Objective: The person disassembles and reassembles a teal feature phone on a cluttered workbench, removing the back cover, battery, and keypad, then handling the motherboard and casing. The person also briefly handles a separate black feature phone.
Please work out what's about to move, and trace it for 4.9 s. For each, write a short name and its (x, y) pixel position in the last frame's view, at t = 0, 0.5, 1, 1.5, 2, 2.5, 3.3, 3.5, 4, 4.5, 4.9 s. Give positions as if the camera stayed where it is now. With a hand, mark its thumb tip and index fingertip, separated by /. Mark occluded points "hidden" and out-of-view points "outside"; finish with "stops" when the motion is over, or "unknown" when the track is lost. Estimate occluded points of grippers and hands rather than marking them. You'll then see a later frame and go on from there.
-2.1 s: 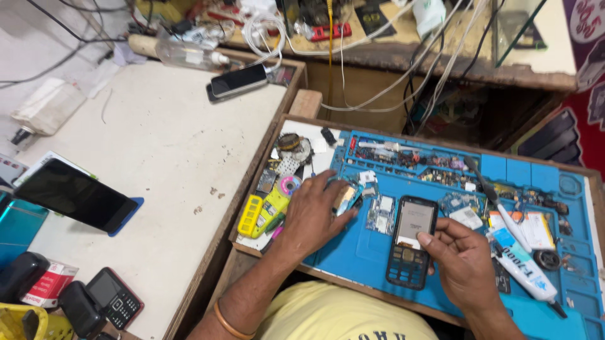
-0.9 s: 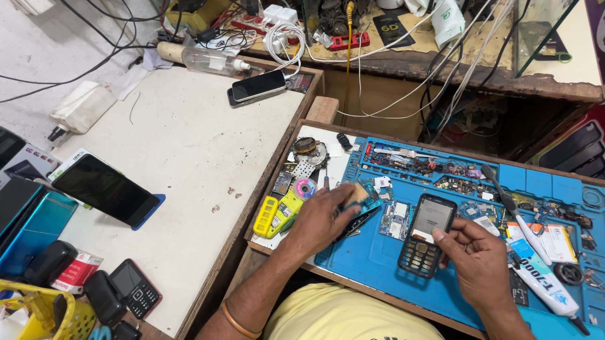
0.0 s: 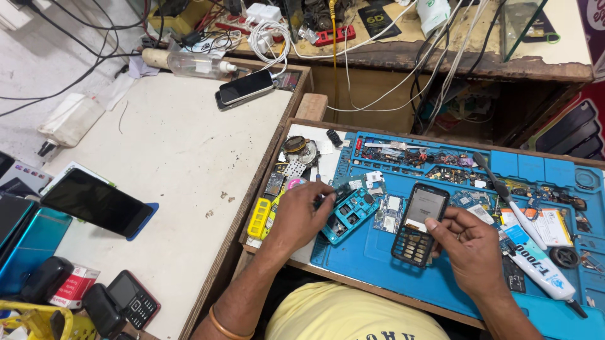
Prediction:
black phone front casing: (420, 225) (423, 231) (414, 227) (406, 212) (396, 216) (390, 213) (387, 214) (382, 207) (392, 216) (401, 214) (405, 211)
green phone motherboard: (338, 193) (405, 225) (413, 227) (404, 212) (394, 216) (388, 213) (387, 214) (382, 207) (392, 216) (401, 214) (405, 211)
left hand: (335, 198)/(333, 193) (399, 214)/(397, 213) (404, 213)/(397, 203) (390, 201)/(389, 203) (396, 208)/(387, 201) (383, 195)/(380, 188) (383, 194)/(388, 187) (379, 194)/(386, 183) (383, 200)/(391, 196) (391, 217)/(398, 204) (393, 215)/(398, 202)
right hand: (430, 223)/(426, 215) (427, 225)/(418, 216) (427, 226)/(415, 216) (405, 246)/(419, 208) (406, 243)/(405, 208) (394, 242)/(395, 221) (379, 239)/(388, 213) (387, 233)/(388, 214) (415, 201)/(416, 186) (425, 204)/(425, 192) (423, 204)/(422, 190)

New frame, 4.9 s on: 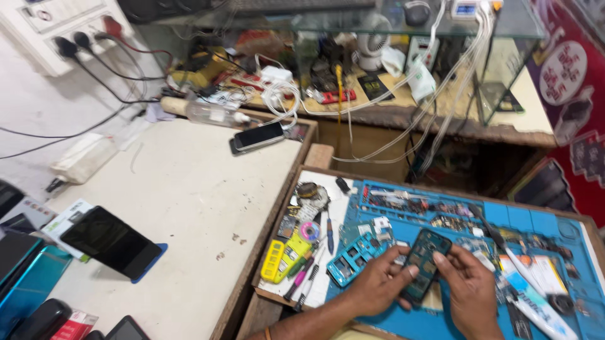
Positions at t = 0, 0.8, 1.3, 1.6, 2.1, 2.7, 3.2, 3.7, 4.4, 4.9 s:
black phone front casing: (423, 266) (427, 258) (424, 261) (418, 256) (419, 258) (400, 252) (382, 245) (385, 245) (406, 262) (414, 270)
green phone motherboard: (423, 266) hidden hidden hidden hidden (400, 252) (382, 245) (385, 245) (406, 262) (414, 270)
teal phone front with keypad: (434, 294) (434, 294) (434, 294) (434, 294) (434, 294) (434, 294) (434, 294) (418, 282) (428, 271) (438, 283)
left hand: (413, 270)/(416, 257) (432, 300)/(429, 252) (409, 264)/(415, 259) (403, 259)/(409, 255) (406, 262)/(404, 231) (395, 252)/(407, 257) (379, 240)/(384, 229) (382, 242)/(387, 229) (405, 266)/(408, 250) (413, 278)/(411, 270)
right hand: (439, 260)/(437, 247) (436, 268)/(429, 254) (435, 265)/(428, 251) (439, 261)/(427, 262) (432, 263)/(431, 255) (394, 275)/(404, 253) (475, 246)/(473, 234) (410, 283)/(426, 238) (441, 270)/(439, 244) (443, 262)/(442, 242)

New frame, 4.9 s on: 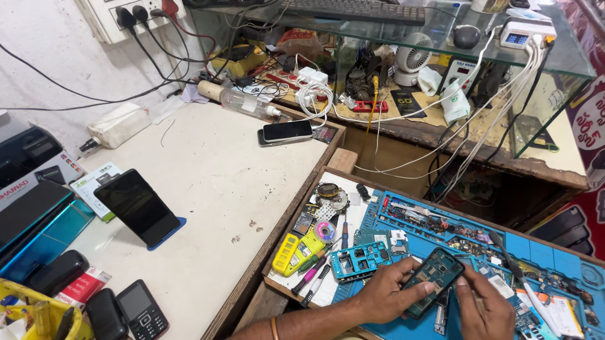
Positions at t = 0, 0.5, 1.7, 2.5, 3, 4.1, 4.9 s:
black phone front casing: (430, 282) (436, 281) (458, 274) (462, 278) (446, 282) (415, 276) (427, 272)
green phone motherboard: (430, 282) (436, 281) (458, 274) (462, 278) (446, 282) (415, 276) (427, 272)
teal phone back housing: (360, 260) (360, 260) (359, 276) (376, 280) (393, 317) stops
black phone back housing: hidden hidden (374, 247) (365, 237) stops
left hand: (430, 288)/(427, 280) (431, 288)/(429, 271) (378, 261)/(375, 243) (370, 305)/(360, 272) (435, 295)/(435, 272) (405, 264)/(403, 254) (413, 268)/(413, 254)
right hand: (460, 280)/(461, 260) (455, 278)/(461, 256) (476, 270)/(487, 253) (482, 276)/(493, 256) (465, 279)/(471, 258) (428, 306)/(437, 269) (458, 276)/(452, 258)

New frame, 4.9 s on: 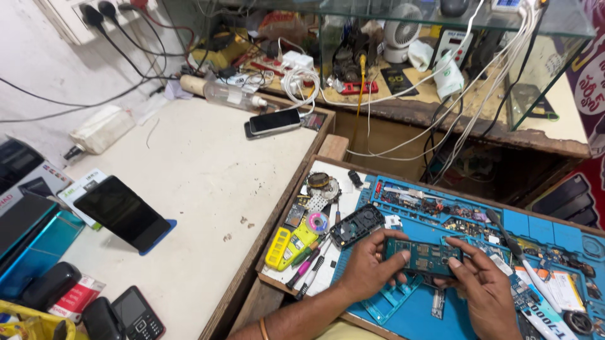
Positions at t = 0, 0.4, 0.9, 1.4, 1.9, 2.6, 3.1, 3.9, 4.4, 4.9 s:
black phone front casing: (423, 258) (427, 265) (426, 268) (421, 278) (424, 285) (416, 283) (413, 288) (418, 284) (416, 282) (423, 282)
green phone motherboard: (423, 258) (427, 265) (426, 268) (421, 278) (424, 285) (416, 283) (413, 288) (418, 284) (416, 282) (423, 282)
left hand: (407, 255)/(407, 240) (411, 261)/(413, 256) (412, 265)/(417, 260) (419, 277)/(420, 268) (420, 285)/(420, 274) (407, 258)/(408, 259) (408, 259)/(410, 257) (409, 259)/(411, 254) (410, 263)/(408, 260) (415, 278)/(418, 262)
right hand: (454, 260)/(448, 241) (458, 260)/(449, 246) (458, 262)/(451, 243) (451, 266)/(441, 248) (447, 268)/(442, 257) (436, 268)/(431, 256) (429, 274)/(423, 261) (431, 270)/(427, 258) (432, 270)/(429, 257) (440, 274)/(435, 262)

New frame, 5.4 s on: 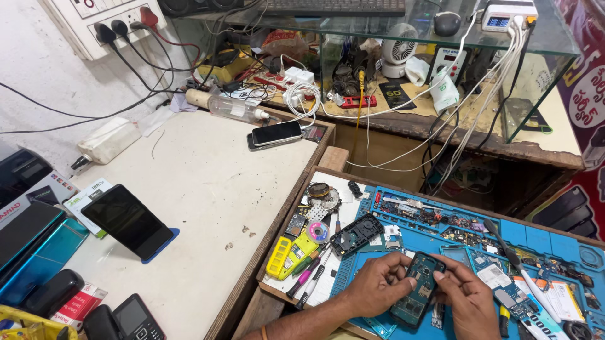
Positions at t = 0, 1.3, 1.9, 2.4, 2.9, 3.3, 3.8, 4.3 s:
black phone front casing: (416, 290) (413, 270) (413, 273) (404, 293) (401, 297) (406, 294) (413, 286) (411, 288)
green phone motherboard: (416, 290) (413, 270) (413, 273) (404, 293) (401, 297) (406, 294) (413, 286) (411, 288)
left hand: (413, 285)/(413, 272) (408, 270)/(408, 253) (409, 266)/(410, 258) (405, 267)/(405, 264) (407, 270)/(404, 270) (410, 271)/(410, 262) (410, 272)/(410, 259) (408, 273)/(404, 265)
right hand: (438, 274)/(432, 261) (426, 281)/(422, 267) (424, 282)/(420, 267) (426, 284)/(424, 269) (422, 285)/(418, 272) (426, 282)/(423, 270) (434, 275)/(432, 264) (432, 278)/(431, 263)

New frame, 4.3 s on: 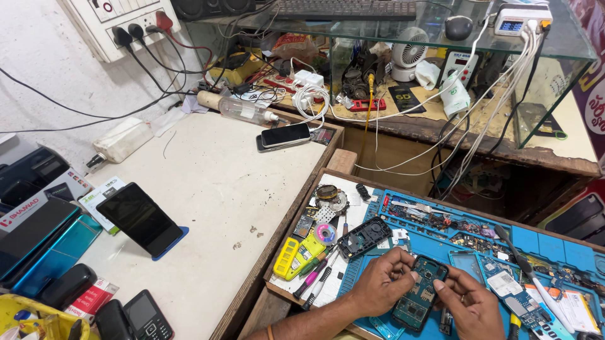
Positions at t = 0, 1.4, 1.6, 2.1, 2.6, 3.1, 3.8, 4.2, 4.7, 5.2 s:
black phone front casing: (419, 294) (423, 270) (426, 269) (425, 271) (425, 272) (421, 272) (419, 296) (420, 296) (421, 299) (423, 300)
green phone motherboard: (419, 294) (423, 270) (426, 269) (425, 271) (425, 272) (421, 272) (419, 296) (420, 296) (421, 299) (423, 300)
left hand: (416, 277)/(412, 270) (412, 267)/(413, 252) (416, 274)/(414, 250) (418, 282)/(416, 255) (417, 282)/(415, 256) (407, 262)/(411, 248) (415, 276)/(414, 267) stops
right hand: (440, 285)/(439, 269) (434, 294)/(434, 274) (437, 293)/(437, 274) (436, 291)/(436, 274) (436, 295)/(436, 275) (432, 295)/(431, 277) (436, 284)/(429, 277) (437, 283)/(430, 277) (428, 288)/(424, 278) (427, 287)/(425, 275)

